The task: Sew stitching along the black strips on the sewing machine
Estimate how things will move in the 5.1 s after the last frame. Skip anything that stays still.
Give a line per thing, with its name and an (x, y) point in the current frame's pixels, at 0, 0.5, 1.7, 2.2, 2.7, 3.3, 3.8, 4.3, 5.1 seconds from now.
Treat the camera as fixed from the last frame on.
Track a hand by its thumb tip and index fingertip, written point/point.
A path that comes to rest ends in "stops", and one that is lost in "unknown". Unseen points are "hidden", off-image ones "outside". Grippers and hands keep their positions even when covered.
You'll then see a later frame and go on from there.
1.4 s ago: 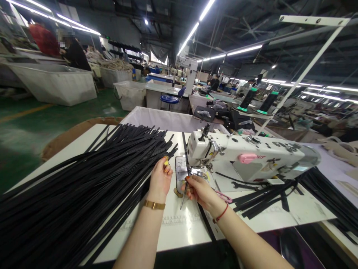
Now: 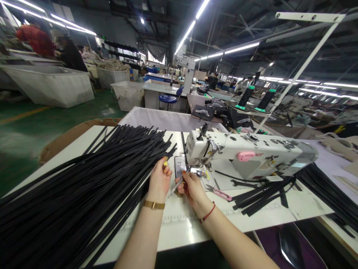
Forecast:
black fabric strip: (187, 167) (188, 169) (197, 200) stops
metal tweezers: (177, 185) (184, 181) hidden (230, 207) (251, 233) (201, 172) (200, 171) (200, 171) (198, 173)
right hand: (182, 170)/(183, 176) (188, 173)/(187, 179) (203, 180)/(201, 182) (240, 213)/(242, 225) (253, 230)/(244, 225) (206, 173)/(203, 172) (204, 171)/(202, 171) (203, 171)/(201, 171) (202, 176)/(199, 175)

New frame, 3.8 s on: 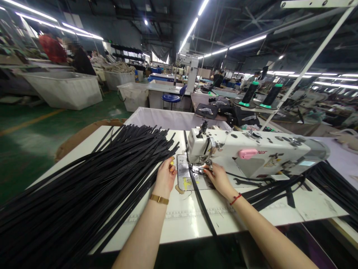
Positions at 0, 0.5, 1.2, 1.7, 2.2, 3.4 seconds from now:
metal tweezers: (201, 169) (201, 169) (199, 171) (248, 217) (259, 240) (199, 173)
right hand: (205, 169)/(204, 169) (204, 169)/(202, 169) (203, 174)/(201, 173) (257, 228)/(250, 221) (267, 253)/(262, 243) (203, 173)/(199, 173)

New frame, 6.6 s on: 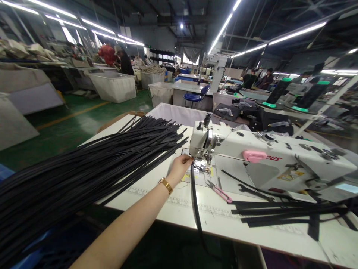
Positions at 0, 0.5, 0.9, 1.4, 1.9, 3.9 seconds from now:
left hand: (193, 160)/(193, 161) (194, 160)/(194, 162) (194, 161)/(194, 163) (194, 160)/(195, 163) (190, 160)/(191, 161) (194, 194)/(195, 192)

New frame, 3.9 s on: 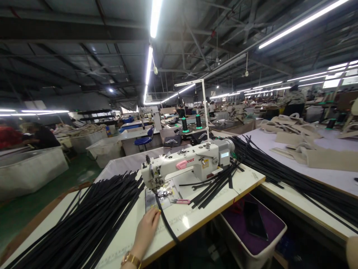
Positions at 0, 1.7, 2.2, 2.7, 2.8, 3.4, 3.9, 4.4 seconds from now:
left hand: (159, 213)/(162, 212) (157, 209)/(160, 210) (155, 209)/(158, 210) (153, 205)/(155, 208) (156, 206)/(158, 208) (154, 196)/(155, 199) (152, 194)/(155, 195) (154, 194)/(156, 195)

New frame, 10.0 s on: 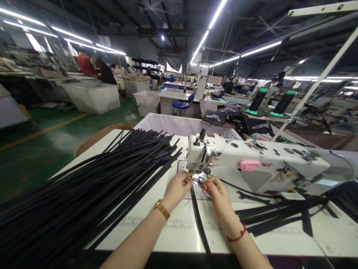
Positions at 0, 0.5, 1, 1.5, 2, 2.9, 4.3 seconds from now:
black fabric strip: (197, 212) (197, 212) (193, 199) stops
left hand: (191, 180)/(195, 177) (193, 192)/(197, 190) (179, 166)/(183, 172) (185, 178)/(186, 185) (187, 181)/(187, 185) (185, 185)/(188, 187) (188, 183)/(189, 183)
right hand: (208, 181)/(209, 185) (199, 195)/(200, 202) (194, 206)/(193, 196) (196, 204)/(193, 197) stops

